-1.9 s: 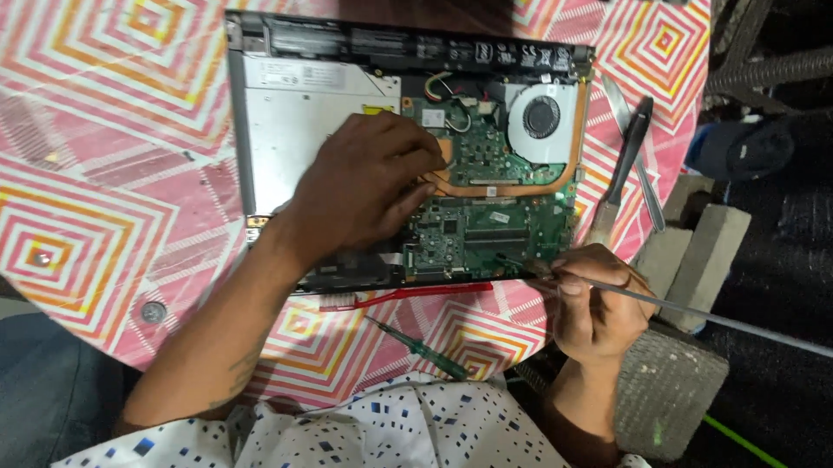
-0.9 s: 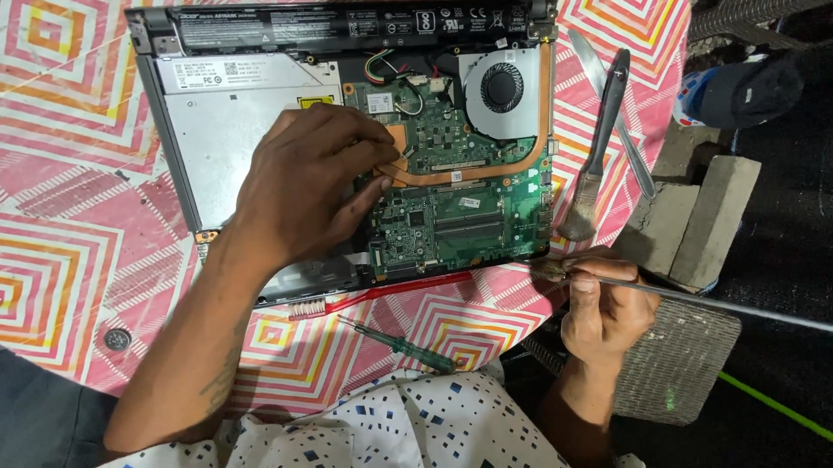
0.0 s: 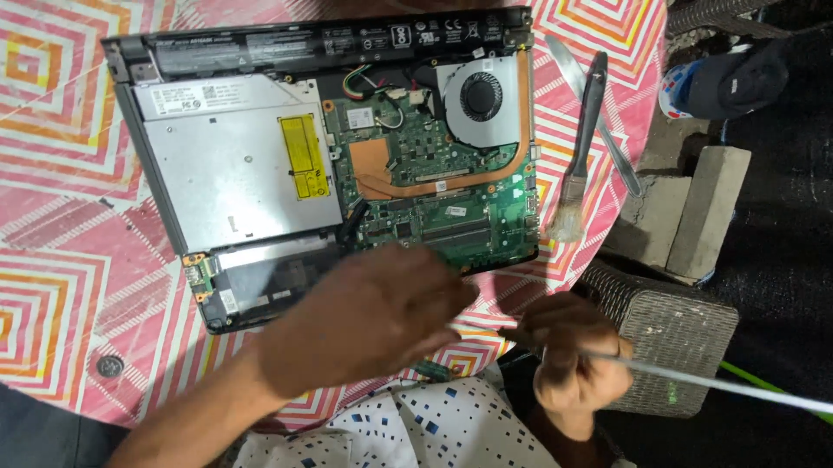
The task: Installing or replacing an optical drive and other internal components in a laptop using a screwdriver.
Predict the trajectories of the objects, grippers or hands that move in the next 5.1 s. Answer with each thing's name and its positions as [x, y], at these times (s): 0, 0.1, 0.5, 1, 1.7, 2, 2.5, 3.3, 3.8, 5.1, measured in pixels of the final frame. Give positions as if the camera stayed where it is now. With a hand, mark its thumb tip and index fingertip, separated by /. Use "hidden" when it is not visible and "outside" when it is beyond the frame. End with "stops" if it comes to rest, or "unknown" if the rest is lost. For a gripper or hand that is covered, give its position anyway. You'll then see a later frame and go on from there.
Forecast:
long screwdriver with blue and white handle: [709, 382] [705, 403] [717, 401] [720, 395] [717, 394] [726, 375] [718, 359] [704, 340] [696, 335] [662, 323]
left hand: [461, 322]/[466, 297] [469, 341]/[475, 304] [475, 345]/[470, 327] [479, 338]/[480, 324] [474, 326]/[474, 314] [477, 336]/[478, 317] [468, 355]/[465, 300] [446, 309]/[441, 269] stops
right hand: [562, 334]/[551, 344] [568, 362]/[554, 357] [571, 363]/[552, 353] [578, 354]/[562, 347] [565, 341]/[552, 338] [567, 338]/[551, 334] [575, 331]/[555, 321] [584, 315]/[568, 304] [577, 310]/[564, 299] [580, 299]/[571, 295]

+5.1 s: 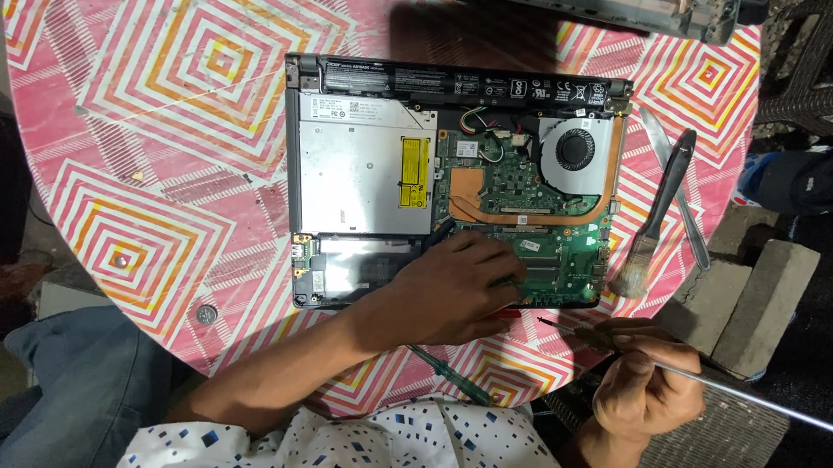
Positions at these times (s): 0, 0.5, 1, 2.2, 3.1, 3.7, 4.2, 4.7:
long screwdriver with blue and white handle: [729, 390] [727, 388] [728, 388] [732, 385] [721, 380] [721, 379] [691, 358] [634, 339]
left hand: [508, 326]/[512, 295] [509, 325]/[512, 296] [507, 325]/[510, 298] [506, 325]/[508, 297] [507, 326]/[507, 299] [506, 327]/[509, 296] [511, 321]/[515, 297] [530, 356]/[523, 361]
right hand: [645, 350]/[633, 345] [644, 349]/[631, 343] [642, 347]/[630, 342] [645, 347]/[637, 340] [641, 345]/[634, 337] [639, 341]/[630, 335] [620, 330]/[618, 315] [573, 304]/[575, 300]

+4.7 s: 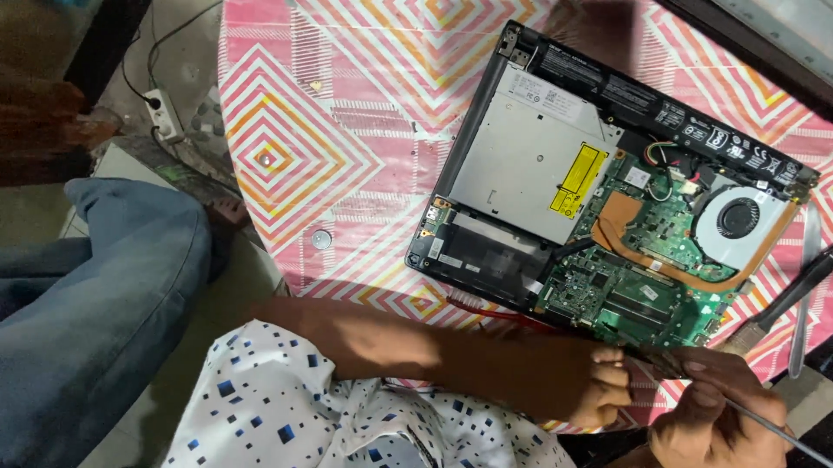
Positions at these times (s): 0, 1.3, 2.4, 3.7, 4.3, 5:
long screwdriver with blue and white handle: [771, 428] [828, 462] [817, 454] [818, 462] outside outside
left hand: [601, 395]/[593, 397] [596, 417]/[589, 410] [590, 416]/[596, 416] [598, 416]/[585, 409] [596, 413]/[589, 406] [591, 404]/[570, 404]
right hand: [713, 370]/[699, 365] [673, 357]/[664, 357] [658, 348]/[644, 344] [662, 366]/[642, 357] [645, 366]/[630, 365] [630, 370]/[626, 364]

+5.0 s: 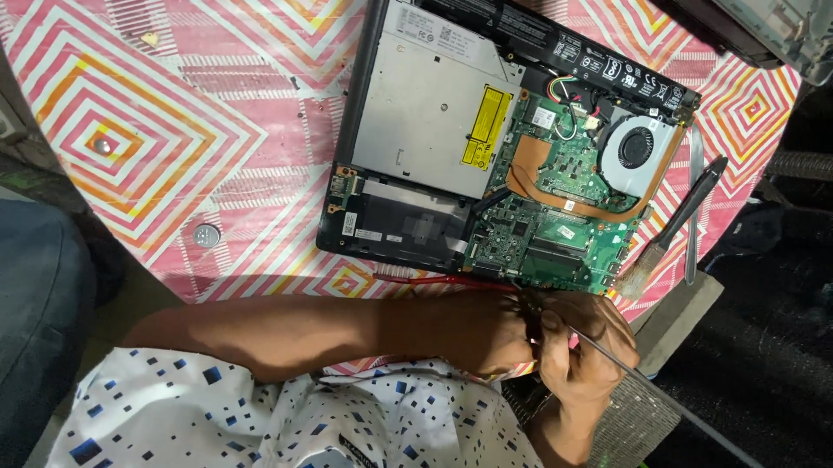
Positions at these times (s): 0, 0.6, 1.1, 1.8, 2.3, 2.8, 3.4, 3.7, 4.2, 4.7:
long screwdriver with blue and white handle: [683, 411] [686, 401] [694, 388] [725, 398] [772, 373] [772, 378] [777, 393] [775, 402] [696, 428] [706, 420]
left hand: [527, 351]/[509, 355] [529, 354]/[521, 358] [528, 357]/[522, 357] [530, 375]/[532, 373] [589, 323]/[592, 300] [581, 310]/[590, 296] [568, 305]/[582, 292] [564, 307]/[591, 286] [503, 247]/[525, 224] [499, 242]/[520, 223]
right hand: [558, 313]/[554, 308] [555, 307]/[555, 309] [560, 305]/[560, 299] [625, 345]/[619, 332] [689, 343]/[671, 339] [684, 342]/[659, 334] [679, 344]/[664, 340] [675, 347]/[662, 342] [570, 328]/[566, 321] [573, 324]/[569, 317]

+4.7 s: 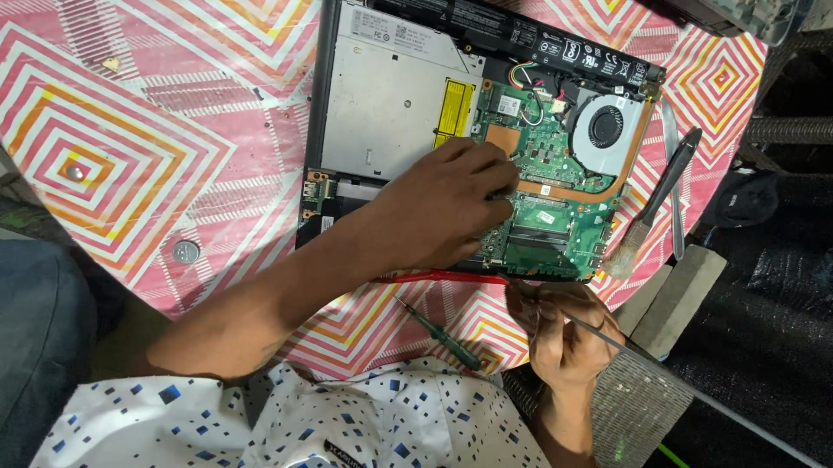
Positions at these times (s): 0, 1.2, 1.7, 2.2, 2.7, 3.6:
long screwdriver with blue and white handle: [690, 389] [685, 370] [716, 381] [631, 348] [657, 366] [722, 408]
left hand: [476, 233]/[493, 212] [547, 264]/[564, 248] [687, 393]/[672, 393] [650, 430]/[662, 400] [651, 435]/[677, 406] [662, 391]/[671, 379]
right hand: [553, 307]/[551, 300] [543, 292]/[546, 308] [548, 363]/[555, 371] [526, 336]/[535, 335] [541, 317]/[542, 317] [593, 325]/[618, 288]

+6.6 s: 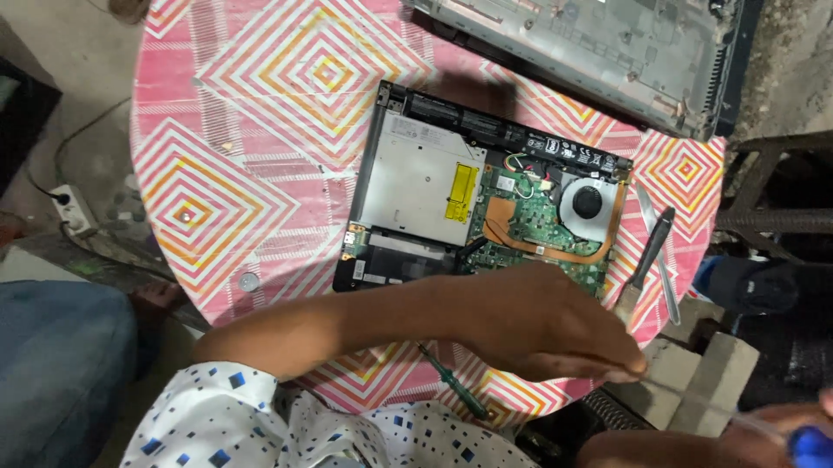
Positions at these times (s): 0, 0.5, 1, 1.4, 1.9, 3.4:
long screwdriver with blue and white handle: [683, 395] [302, 9] [336, 53] [341, 54] [352, 65] [349, 67]
left hand: [607, 374]/[637, 367] [303, 17]/[301, 43] [334, 67]/[321, 65] [341, 67]/[329, 69] stops

